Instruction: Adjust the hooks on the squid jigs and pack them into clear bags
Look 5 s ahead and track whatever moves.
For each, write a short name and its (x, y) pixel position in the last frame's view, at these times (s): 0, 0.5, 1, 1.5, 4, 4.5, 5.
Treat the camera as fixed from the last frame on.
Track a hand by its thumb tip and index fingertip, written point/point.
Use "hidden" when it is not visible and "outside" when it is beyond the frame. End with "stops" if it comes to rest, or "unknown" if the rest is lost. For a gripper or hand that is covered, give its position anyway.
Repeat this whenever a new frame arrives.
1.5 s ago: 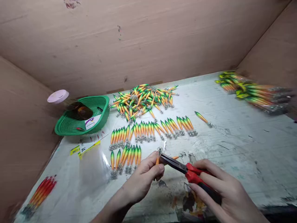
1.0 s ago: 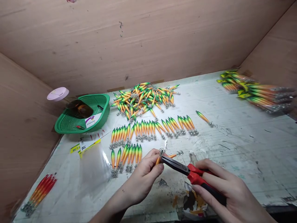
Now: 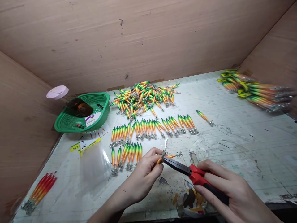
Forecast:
red-handled pliers: (195, 175) (216, 166) (219, 157) (213, 159) hidden hidden hidden
green-orange squid jig: (159, 160) (144, 153) (148, 160) hidden (142, 150) stops
green-orange squid jig: (171, 157) (155, 146) (160, 156) (157, 158) (148, 147) stops
green-orange squid jig: hidden hidden hidden hidden hidden (140, 110) (161, 149)
left hand: (163, 163)/(166, 174) (148, 153)/(158, 151) (147, 159)/(156, 161) (163, 158)/(161, 161) (128, 95)/(126, 92) (140, 108)/(143, 111) (160, 154)/(166, 144)
right hand: (199, 185)/(196, 188) (217, 174)/(215, 175) (220, 167)/(218, 166) (213, 168)/(211, 166) unknown

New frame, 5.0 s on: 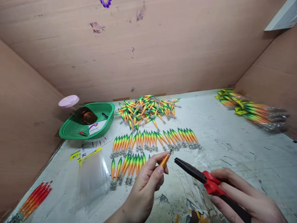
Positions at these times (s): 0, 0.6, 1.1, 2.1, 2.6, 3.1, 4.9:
red-handled pliers: hidden (203, 183) (204, 182) (199, 179) (199, 182) (224, 182) hidden
green-orange squid jig: (164, 162) (162, 168) (163, 168) (163, 168) (162, 170) (148, 162) (155, 164)
left hand: (163, 167)/(169, 156) (163, 173)/(168, 159) (162, 176)/(171, 159) (159, 179)/(169, 162) (162, 176)/(170, 165) (149, 165)/(156, 159) unknown

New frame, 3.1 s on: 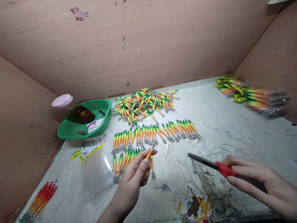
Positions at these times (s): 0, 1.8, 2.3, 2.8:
green-orange squid jig: (148, 155) (154, 157) stops
green-orange squid jig: hidden hidden (121, 110) (158, 149)

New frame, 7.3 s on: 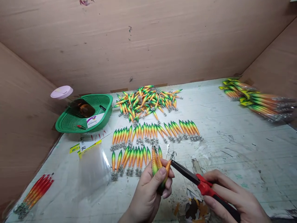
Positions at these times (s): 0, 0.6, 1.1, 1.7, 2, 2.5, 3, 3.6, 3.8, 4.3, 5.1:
red-handled pliers: (203, 185) (204, 185) (206, 180) (205, 178) (208, 176) (206, 180) (214, 172) (225, 174) (209, 180) (207, 178) (204, 178)
small bunch of green-orange squid jigs: (160, 167) (159, 165) (159, 166) (158, 164) (159, 163) (161, 165) (161, 154) (159, 144) (163, 152) (165, 158) (168, 155)
left hand: (166, 167)/(167, 165) (164, 166)/(167, 165) (165, 167)/(169, 165) (164, 167)/(167, 163) (165, 164)/(167, 162) (168, 167)/(169, 165) (166, 156)/(170, 158) (166, 147)/(169, 149) (168, 154)/(173, 158) (174, 161)/(173, 160) (168, 158)/(169, 149)
right hand: (204, 196)/(205, 202) (206, 195)/(207, 203) (210, 194)/(205, 193) (209, 190)/(202, 191) (210, 188)/(204, 189) (210, 192)/(206, 198) (216, 182)/(214, 186) (227, 186)/(223, 188) (212, 189)/(208, 197) (208, 190)/(205, 195) (206, 189)/(203, 195)

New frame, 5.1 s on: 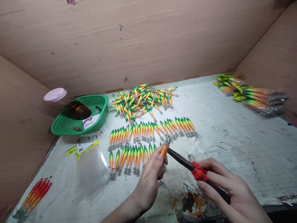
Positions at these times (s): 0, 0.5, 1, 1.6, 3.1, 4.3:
red-handled pliers: (198, 172) (200, 172) (200, 171) (199, 169) (206, 172) hidden
small bunch of green-orange squid jigs: (163, 152) (164, 154) (165, 158) (159, 157) (166, 159) (173, 151)
left hand: (163, 155)/(165, 146) (163, 158)/(166, 149) (164, 159)/(170, 157) (165, 156)/(162, 161) (175, 160)/(163, 161) (175, 151)/(173, 158)
right hand: (199, 182)/(197, 188) (202, 182)/(200, 188) (203, 183)/(199, 189) (201, 179)/(198, 186) (210, 178)/(216, 194) unknown

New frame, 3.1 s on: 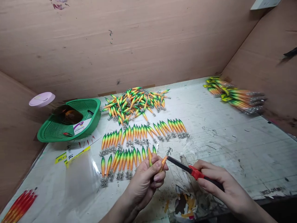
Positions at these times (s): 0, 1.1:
small bunch of green-orange squid jigs: (156, 162) (164, 153)
left hand: (164, 163)/(154, 164) (166, 153)/(164, 160)

